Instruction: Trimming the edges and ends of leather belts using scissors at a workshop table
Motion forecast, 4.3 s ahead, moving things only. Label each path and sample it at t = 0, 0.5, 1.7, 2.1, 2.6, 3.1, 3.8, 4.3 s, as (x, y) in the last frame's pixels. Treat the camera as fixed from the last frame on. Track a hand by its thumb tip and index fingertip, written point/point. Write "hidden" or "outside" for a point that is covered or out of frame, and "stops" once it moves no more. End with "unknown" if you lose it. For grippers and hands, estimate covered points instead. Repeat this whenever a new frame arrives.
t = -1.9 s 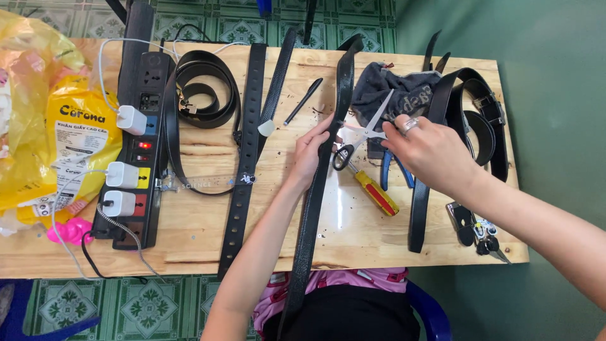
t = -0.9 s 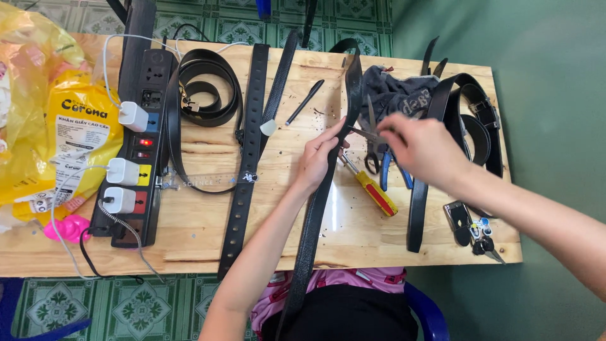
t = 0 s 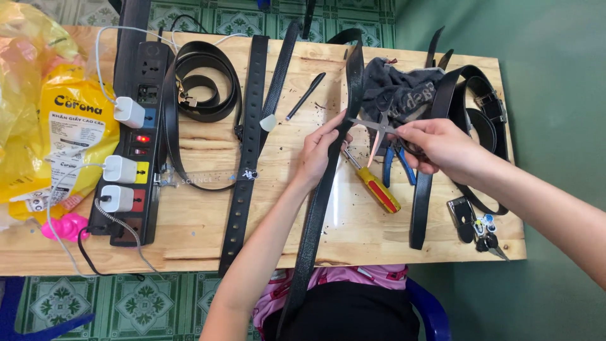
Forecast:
long black leather belt: (327, 170) (321, 165) (338, 147) (338, 150) (338, 155) (337, 154) (337, 160) (341, 158)
black-handled scissors: (383, 128) (407, 128) (388, 126) (414, 125) (410, 135) (382, 132) (381, 134) (407, 133)
left hand: (337, 132)/(345, 112) (322, 123)/(336, 111) (333, 123)/(334, 111) (336, 128)/(342, 118) (346, 132)/(346, 125) (343, 125)/(345, 119) (341, 128)/(342, 121) (348, 129)/(349, 122)
right hand: (401, 131)/(391, 140) (434, 140)/(429, 152) (383, 141)/(406, 108) (401, 131)/(399, 127) (402, 125)/(393, 142) (386, 142)/(390, 130) (377, 146)/(377, 138) (377, 147)/(385, 135)

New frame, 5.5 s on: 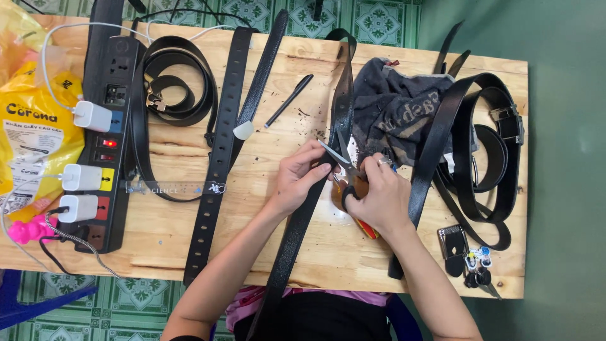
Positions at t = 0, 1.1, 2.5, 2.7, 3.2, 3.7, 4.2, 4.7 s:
long black leather belt: (314, 189) (318, 188) (317, 184) (316, 182) (304, 181) (291, 187) (291, 188) (282, 202)
black-handled scissors: (347, 166) (349, 166) (352, 173) (367, 168) (369, 156) (356, 162) (357, 162) (351, 159)
left hand: (330, 164)/(335, 151) (332, 166)/(338, 147) (334, 164)/(341, 153) (330, 160)/(332, 150) (320, 150)/(322, 139) (313, 142)/(319, 129) (311, 143)/(318, 127) (304, 148)/(309, 128)
right hand: (352, 192)/(363, 176) (351, 190)/(362, 180) (343, 190)/(360, 183) (340, 183)/(369, 182) (355, 168)/(372, 170) (362, 185)/(371, 167) (363, 188)/(373, 161) (361, 190)/(364, 162)

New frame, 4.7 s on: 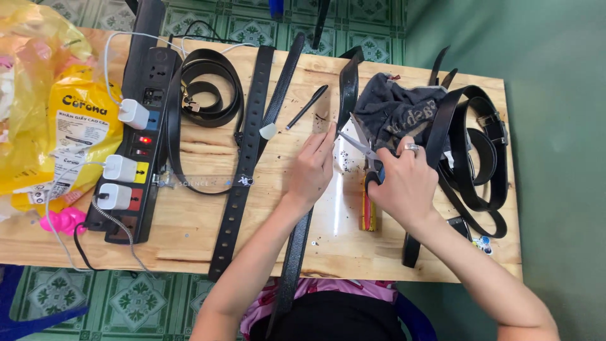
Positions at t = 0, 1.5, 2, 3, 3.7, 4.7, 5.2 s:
long black leather belt: (311, 191) (311, 191) (316, 191) (322, 188) stops
black-handled scissors: (369, 153) (362, 139) (368, 140) (373, 140) (381, 142) (373, 144) (380, 142)
left hand: (330, 143)/(336, 124) (334, 145)/(333, 124) (334, 147)/(335, 124) (333, 143)/(339, 125) (334, 147)/(342, 131) (333, 147)/(344, 127) (341, 149)/(346, 131)
right hand: (379, 181)/(382, 155) (375, 139)/(375, 137) (376, 145)/(371, 144) (390, 131)/(386, 125) (394, 147)/(396, 147) (398, 147)/(396, 146) (395, 145)/(384, 159)

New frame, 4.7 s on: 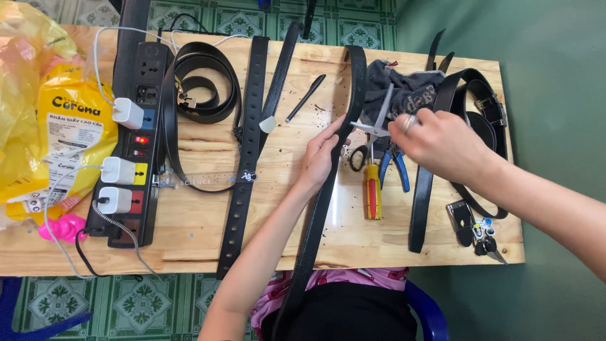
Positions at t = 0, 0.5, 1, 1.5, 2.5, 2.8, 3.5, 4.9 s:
long black leather belt: (327, 178) (328, 177) (323, 178) (321, 178) (337, 157) (347, 147) (340, 153) (360, 154)
black-handled scissors: (377, 131) (384, 128) (380, 134) (383, 140) (382, 119) (383, 125) (379, 132) (414, 123)
left hand: (335, 136)/(345, 115) (344, 138)/(348, 119) (339, 136)/(345, 118) (335, 135)/(340, 118) (362, 142)/(361, 133) (369, 144)/(368, 132) (343, 139)/(350, 119) (361, 152)/(370, 143)
right hand: (403, 132)/(401, 131) (400, 130)/(388, 145) (401, 135)/(398, 151) (401, 143)/(401, 151) (383, 135)/(395, 129) (378, 139)/(382, 136) (373, 145)/(387, 142) (381, 141)/(395, 133)

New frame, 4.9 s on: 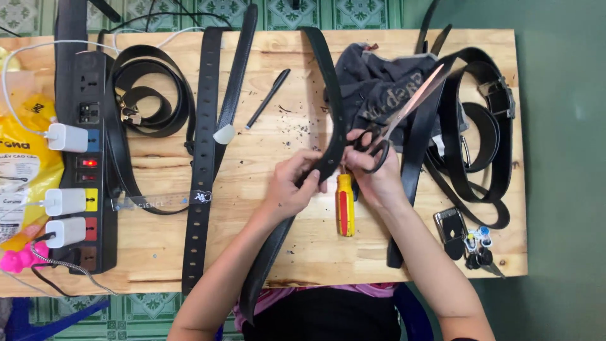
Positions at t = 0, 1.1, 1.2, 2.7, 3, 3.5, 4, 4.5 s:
long black leather belt: (320, 170) (319, 175) (318, 172) (314, 173) (315, 174) (310, 170) (307, 163) (316, 167)
black-handled scissors: (385, 131) (364, 139) (367, 149) (343, 171) (343, 172) (362, 137) (385, 117) (381, 117)
left hand: (319, 171)/(328, 160) (332, 168)/(331, 171) (330, 161)/(329, 163) (326, 164)/(330, 157) (327, 167)/(330, 161) (321, 161)/(325, 157) (313, 157)/(317, 148) (325, 165)/(325, 158)
right hand: (345, 154)/(363, 142) (335, 153)/(351, 150) (339, 151)/(356, 150) (329, 163)/(348, 174) (327, 162)/(345, 171) (355, 140)/(369, 142) (391, 135)/(400, 131) (330, 159)/(333, 155)

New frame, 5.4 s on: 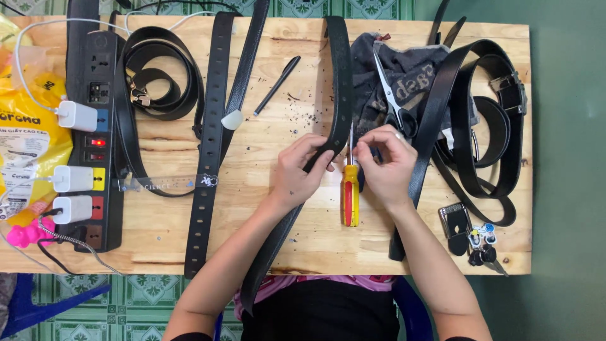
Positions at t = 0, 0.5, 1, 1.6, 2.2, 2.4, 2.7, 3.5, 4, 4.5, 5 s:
long black leather belt: (319, 156) (320, 156) (335, 158) (331, 165) (324, 161) (322, 157) (328, 158) (324, 159) (308, 160) (292, 160) (296, 165)
left hand: (331, 149)/(334, 143) (330, 148)/(332, 141) (336, 155)/(342, 148) (344, 162)/(349, 155) (335, 154)/(339, 148) (335, 153)/(338, 145) (338, 157)/(341, 151) (334, 152)/(336, 143) (309, 137)/(314, 123) (295, 128)/(300, 128) (304, 129)/(310, 129)
right hand: (361, 139)/(362, 142) (346, 144)/(346, 140) (349, 148)/(348, 151) (360, 152)/(358, 157) (349, 151)/(349, 155) (345, 146)/(346, 143) (348, 148)/(347, 149) (350, 146)/(365, 125) (348, 147)/(354, 137) (385, 136)/(386, 135) (340, 164)/(359, 167)

